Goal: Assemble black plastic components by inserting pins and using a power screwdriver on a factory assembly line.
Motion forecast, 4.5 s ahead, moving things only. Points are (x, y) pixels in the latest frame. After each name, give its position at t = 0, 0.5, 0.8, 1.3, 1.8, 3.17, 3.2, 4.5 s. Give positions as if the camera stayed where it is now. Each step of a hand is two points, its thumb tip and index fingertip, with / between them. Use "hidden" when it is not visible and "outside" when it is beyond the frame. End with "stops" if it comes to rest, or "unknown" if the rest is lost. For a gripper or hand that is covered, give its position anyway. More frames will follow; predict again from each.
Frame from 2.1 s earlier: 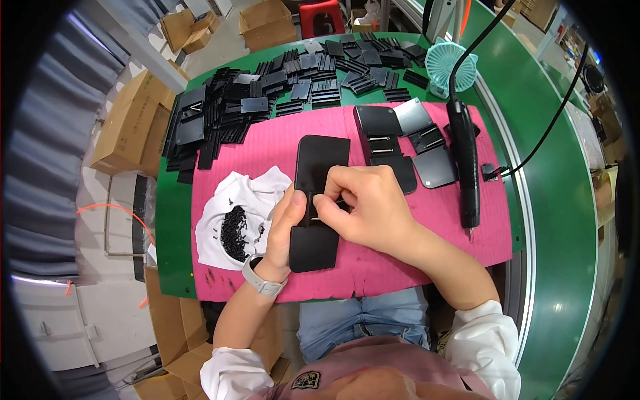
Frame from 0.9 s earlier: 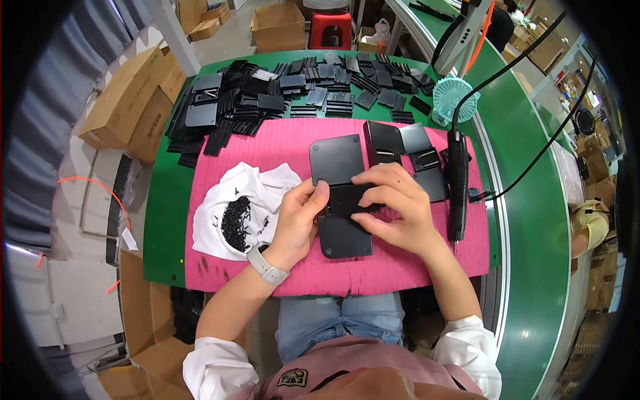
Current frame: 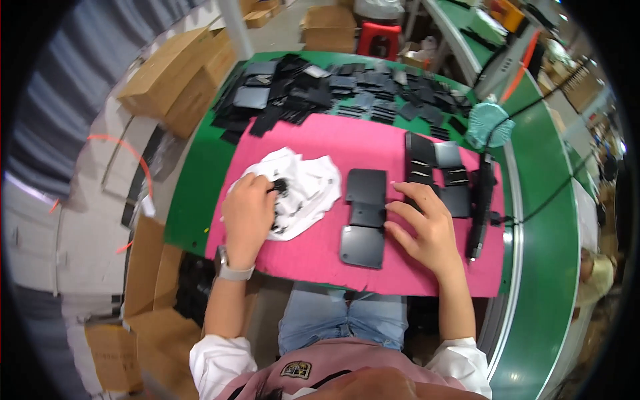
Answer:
black power screwdriver: (481, 208) (479, 203) (475, 202) (501, 185) (486, 181) (474, 220) (474, 222) (447, 187)
small black screws: hidden (274, 182) (275, 183) (269, 177) (267, 168) (372, 223) (372, 223) hidden
left hand: (272, 194)/(265, 189) (268, 180)/(267, 179) (270, 182)/(267, 182) (264, 178)/(263, 175) (262, 172)/(263, 165) (365, 219)/(371, 220) (365, 219)/(372, 220) (353, 215)/(351, 196)
right hand: (395, 222)/(399, 208) (474, 198)/(495, 191) (464, 187)/(480, 180) (511, 181)/(496, 145) (513, 183)/(482, 132) (510, 249)/(508, 206) (508, 257)/(507, 212) (396, 206)/(408, 180)

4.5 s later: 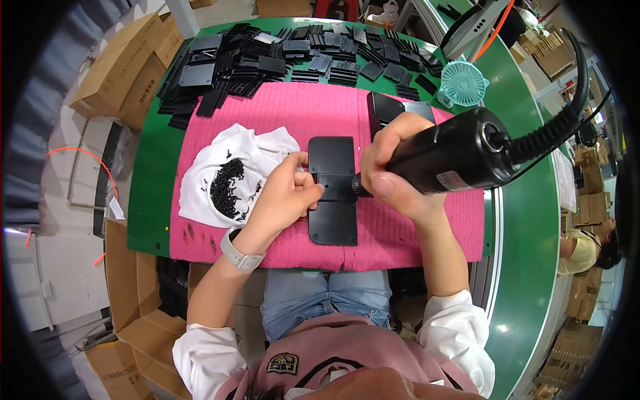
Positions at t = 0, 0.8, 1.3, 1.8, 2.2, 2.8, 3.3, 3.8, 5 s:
black hinged plastic panel: (333, 190) (333, 187) (333, 187) (333, 190) (333, 200) (332, 203) (333, 203) (334, 231) hidden
black power screwdriver: (440, 158) (460, 166) (440, 168) (433, 145) (404, 135) (394, 136) (393, 126) (374, 148) (465, 160)
left hand: (322, 188)/(318, 166) (313, 180)/(307, 154) (328, 202)/(333, 192) (316, 171)/(306, 160) (320, 182)/(311, 173) (318, 181)/(308, 173) (319, 180)/(308, 173) (323, 179)/(307, 175) (158, 110)/(147, 110)
right hand: (373, 179)/(385, 148) (502, 165)/(483, 118) (497, 163)/(471, 127) (401, 154)/(400, 116) (322, 170)/(343, 141) (314, 182)/(328, 149) (319, 177)/(333, 145) (308, 206)/(309, 170) (454, 179)/(477, 160)

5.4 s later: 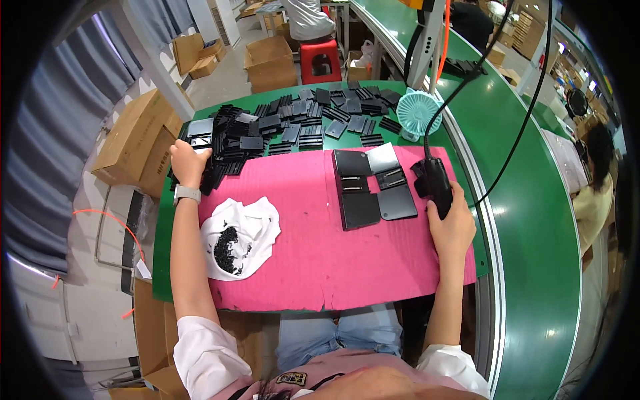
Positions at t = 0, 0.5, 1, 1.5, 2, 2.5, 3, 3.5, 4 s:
black hinged plastic panel: (200, 140) (261, 199) (222, 204) (214, 202) (249, 203) (296, 217) (301, 216) (296, 210) (294, 229)
black power screwdriver: (438, 187) (464, 209) stops
small black cover plate: hidden hidden hidden (298, 143) (310, 156) stops
black plastic hinge bracket: hidden hidden (431, 198) (431, 198) (428, 196) (312, 209) (318, 221) (311, 219) (298, 222)
thin metal pin: hidden hidden hidden hidden hidden (292, 241) (297, 252) (312, 236) (317, 236)
left hand: (204, 149)/(182, 146) (254, 200)/(246, 176) (215, 190)/(247, 176) (206, 193)/(231, 165) (233, 194)/(254, 167) (294, 214)/(286, 187) (301, 224)/(285, 191) (287, 222)/(288, 195) (283, 215)/(320, 215)
right hand: (433, 202)/(452, 181) (360, 211)/(370, 163) (251, 244)/(245, 217) (309, 153)/(304, 134) (439, 202)/(435, 179) (325, 219)/(333, 181) (324, 226)/(329, 203) (313, 217)/(320, 196) (325, 208)/(318, 183)

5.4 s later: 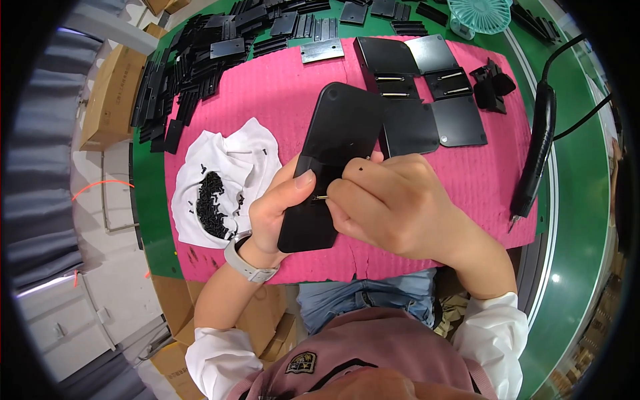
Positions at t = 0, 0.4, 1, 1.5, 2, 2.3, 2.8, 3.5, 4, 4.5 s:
black hinged plastic panel: (325, 170) (320, 170) (301, 166) (309, 175) (311, 177) (312, 173) (349, 169) (333, 153) (344, 158) (354, 168)
small black cover plate: hidden hidden hidden hidden hidden hidden hidden (345, 33) (348, 151) (350, 164)
black plastic hinge bracket: (325, 183) (319, 180) (305, 170) (314, 187) (318, 194) (321, 186) (341, 187) (320, 162) hidden hidden
thin metal pin: (322, 198) (320, 191) (299, 185) (316, 199) (321, 205) (324, 198) (343, 195) (322, 172) hidden hidden
thin metal pin: hidden hidden (316, 183) (322, 181) (322, 184) (327, 174) (347, 174) (323, 149) hidden hidden
left hand: (308, 173)/(358, 142) (301, 168)/(346, 140) (255, 160)/(307, 138) (281, 173)/(323, 150) (303, 185)/(334, 156) (306, 175)/(333, 150) (319, 171)/(351, 148) (289, 139)/(309, 131) (311, 147)/(324, 141) (216, 193)/(207, 188)
right hand: (354, 195)/(351, 197) (348, 202)/(359, 198) (345, 179)/(342, 163) (346, 188)/(345, 174) (348, 195)/(350, 185) (351, 191)/(363, 186) (366, 107)/(391, 109) (341, 57)/outside (341, 196)/(331, 169) (351, 199)/(334, 178)

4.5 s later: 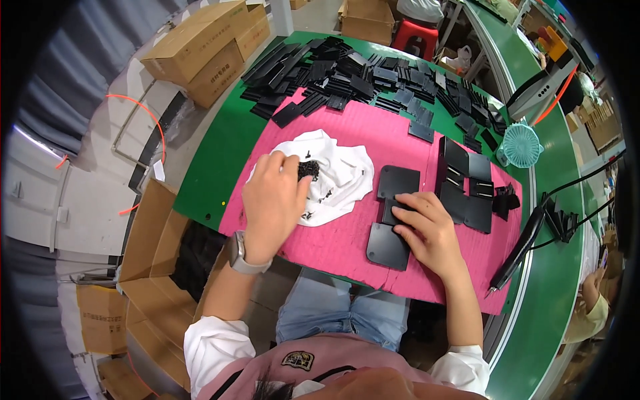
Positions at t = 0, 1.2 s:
black hinged plastic panel: (393, 216) (357, 214)
small black cover plate: (392, 212) (353, 212)
left hand: (307, 178)/(302, 169) (266, 153)/(262, 151)
right hand: (399, 230)/(400, 210) (543, 258)/(556, 222)

